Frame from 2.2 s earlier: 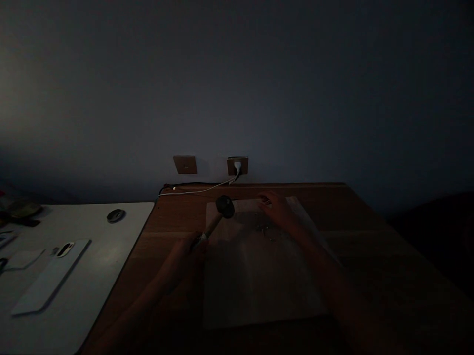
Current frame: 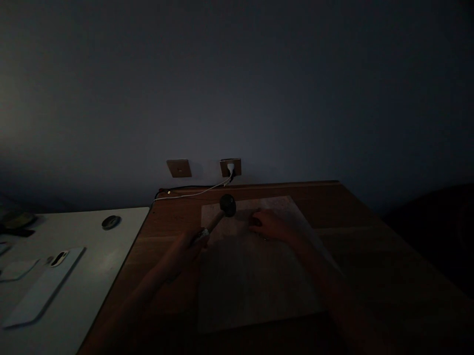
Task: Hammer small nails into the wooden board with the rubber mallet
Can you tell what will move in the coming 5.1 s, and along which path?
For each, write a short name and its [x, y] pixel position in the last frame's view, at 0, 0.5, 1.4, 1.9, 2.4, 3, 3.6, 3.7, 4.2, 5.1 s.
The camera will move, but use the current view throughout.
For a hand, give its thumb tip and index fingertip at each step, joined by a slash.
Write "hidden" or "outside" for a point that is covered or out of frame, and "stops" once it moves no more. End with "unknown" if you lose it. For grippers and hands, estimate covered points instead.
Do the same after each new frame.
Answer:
rubber mallet with white grip: [214, 224] [208, 223] [203, 223] [213, 219] [223, 220] [216, 221] [216, 223] [216, 223] [226, 220] [222, 218]
small metal nail: hidden [245, 218] [237, 211] [237, 210] hidden hidden hidden hidden hidden hidden
left hand: [208, 239]/[208, 244] [204, 238]/[204, 243] [199, 238]/[200, 243] [209, 234]/[207, 243] [217, 235]/[215, 241] [212, 236]/[209, 245] [211, 237]/[210, 246] [212, 237]/[210, 246] [222, 233]/[219, 241] [219, 231]/[216, 240]
right hand: [251, 227]/[250, 227] [247, 223]/[242, 222] [242, 214]/[235, 213] [236, 214]/[235, 206] [258, 219]/[255, 218] [248, 218]/[247, 219] [248, 213]/[241, 211] [249, 214]/[241, 212] [248, 213]/[243, 205] [259, 212]/[253, 211]

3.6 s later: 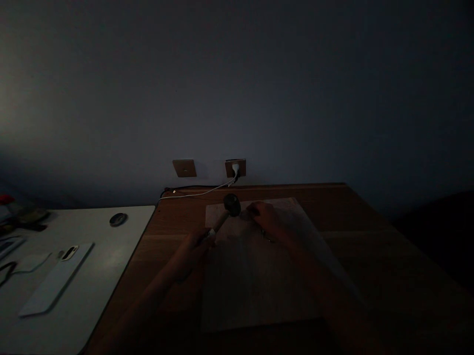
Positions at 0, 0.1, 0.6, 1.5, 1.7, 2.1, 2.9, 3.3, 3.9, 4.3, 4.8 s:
rubber mallet with white grip: [220, 223] [220, 223] [231, 220] [227, 218] [226, 220] [226, 221] [243, 219] [243, 219] [238, 219] [239, 219] [252, 216]
left hand: [216, 237]/[214, 245] [216, 236]/[214, 246] [226, 233]/[223, 241] [224, 231]/[221, 240] [223, 233]/[219, 242] [223, 235]/[220, 243] [241, 230]/[237, 238] [240, 230]/[235, 239] [236, 231]/[231, 240] [239, 230]/[234, 239] [249, 226]/[245, 234]
right hand: [253, 214]/[245, 211] [253, 215]/[245, 212] [252, 214]/[248, 206] [264, 214]/[258, 212] [261, 215]/[257, 214] [260, 215]/[253, 210] [269, 221]/[265, 219] [264, 235]/[261, 234] [269, 212]/[263, 210] [269, 213]/[262, 208] [266, 213]/[266, 204]

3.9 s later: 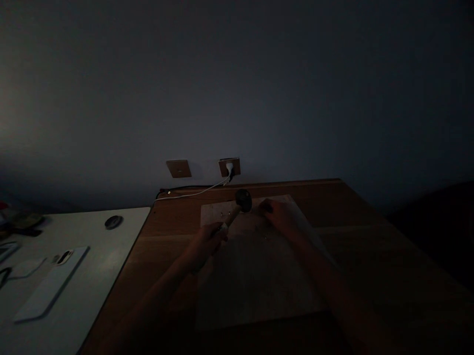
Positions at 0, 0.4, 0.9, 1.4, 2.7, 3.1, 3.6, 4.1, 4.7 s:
rubber mallet with white grip: [231, 218] [233, 218] [244, 215] [243, 214] [241, 217] [244, 216] [253, 214] [246, 212] [253, 212]
left hand: [229, 231]/[225, 239] [232, 229]/[228, 238] [243, 225]/[239, 233] [242, 226]/[238, 234] [239, 230]/[236, 237] [242, 228]/[239, 235] [252, 224]/[249, 231] [248, 222]/[242, 230] [253, 223]/[248, 231]
right hand: [264, 210]/[257, 208] [263, 211]/[257, 206] [261, 212]/[260, 202] [265, 235]/[264, 235] [272, 209]/[261, 201] [271, 209]/[265, 200] [281, 216]/[278, 212] [262, 237]/[256, 241] [287, 207]/[280, 202]

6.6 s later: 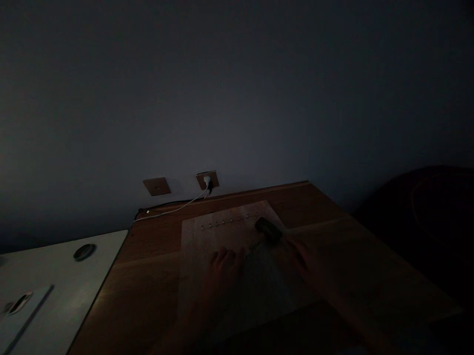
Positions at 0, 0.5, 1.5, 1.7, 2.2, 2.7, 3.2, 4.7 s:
rubber mallet with white grip: [253, 246] [205, 245] stops
light wooden board: [237, 264] [247, 258] [273, 253] [240, 262] [221, 267] [225, 258] [228, 249] [227, 245]
left hand: [232, 267]/[241, 251] [206, 285]/[210, 264] [231, 287]/[238, 272] [193, 287]/[201, 281] [202, 233]/[201, 218] [203, 247]/[207, 224] [205, 234]/[206, 215] [199, 217]/[206, 218]
right hand: [293, 251]/[284, 239] [307, 258]/[298, 248] [328, 257]/[326, 252] [299, 270]/[298, 263] [241, 218]/[241, 212] [236, 213]/[241, 207] [229, 208]/[237, 204] [232, 209]/[226, 210]

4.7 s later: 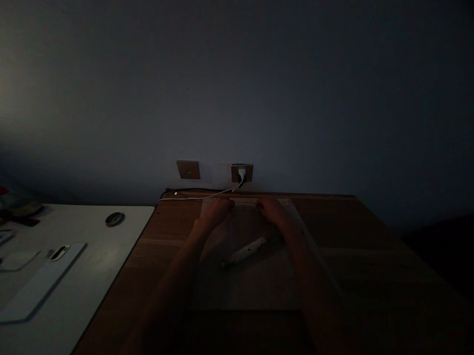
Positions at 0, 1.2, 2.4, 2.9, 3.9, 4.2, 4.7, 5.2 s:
rubber mallet with white grip: [262, 241] [262, 241] [262, 241] [262, 241] [262, 241] [262, 241] [262, 241] [208, 291]
light wooden board: [256, 247] [254, 247] [254, 247] [254, 247] [247, 250] [208, 269] [208, 272] [201, 278]
left hand: [227, 209]/[233, 212] [232, 208]/[236, 208] [234, 209]/[238, 208] [239, 214]/[241, 209] [205, 262]/[208, 248] [162, 270]/[168, 258] [168, 277]/[171, 261] [188, 308]/[188, 303]
right hand: [263, 209]/[255, 207] [247, 208]/[240, 210] [277, 206]/[272, 206] [258, 209]/[253, 201] [305, 284]/[297, 262] [283, 328]/[267, 293] [278, 320]/[263, 295] [231, 298]/[230, 279]

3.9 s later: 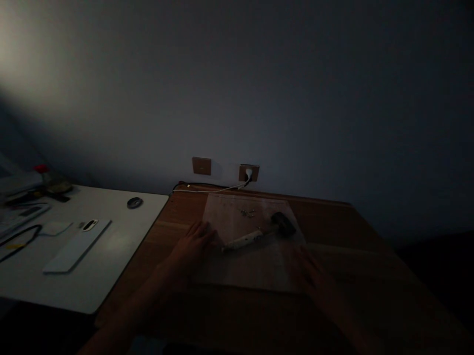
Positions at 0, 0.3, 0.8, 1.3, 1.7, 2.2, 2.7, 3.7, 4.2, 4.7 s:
rubber mallet with white grip: [258, 234] [258, 234] [258, 234] [227, 250] [262, 262] [271, 258] [301, 260] [307, 264] [309, 264] [307, 260]
light wooden board: [248, 239] [214, 251] [214, 252] [211, 252] [211, 252] [212, 250] [243, 258] [250, 261] [251, 259] [248, 252]
left hand: [211, 245]/[215, 234] [176, 247]/[179, 239] [181, 252]/[182, 241] [197, 277]/[197, 273] [209, 247]/[221, 245] [221, 249]/[228, 248] [251, 257]/[256, 256] [275, 224]/[275, 222] [276, 224]/[276, 222] [275, 220]/[276, 218]
right hand: [296, 272]/[291, 254] [274, 304]/[263, 276] [271, 296]/[260, 277] [235, 269]/[234, 258] [251, 255]/[252, 260] [267, 256]/[266, 240] [298, 264]/[296, 249] [309, 265]/[306, 253] [310, 266]/[307, 255] [305, 257]/[303, 248]

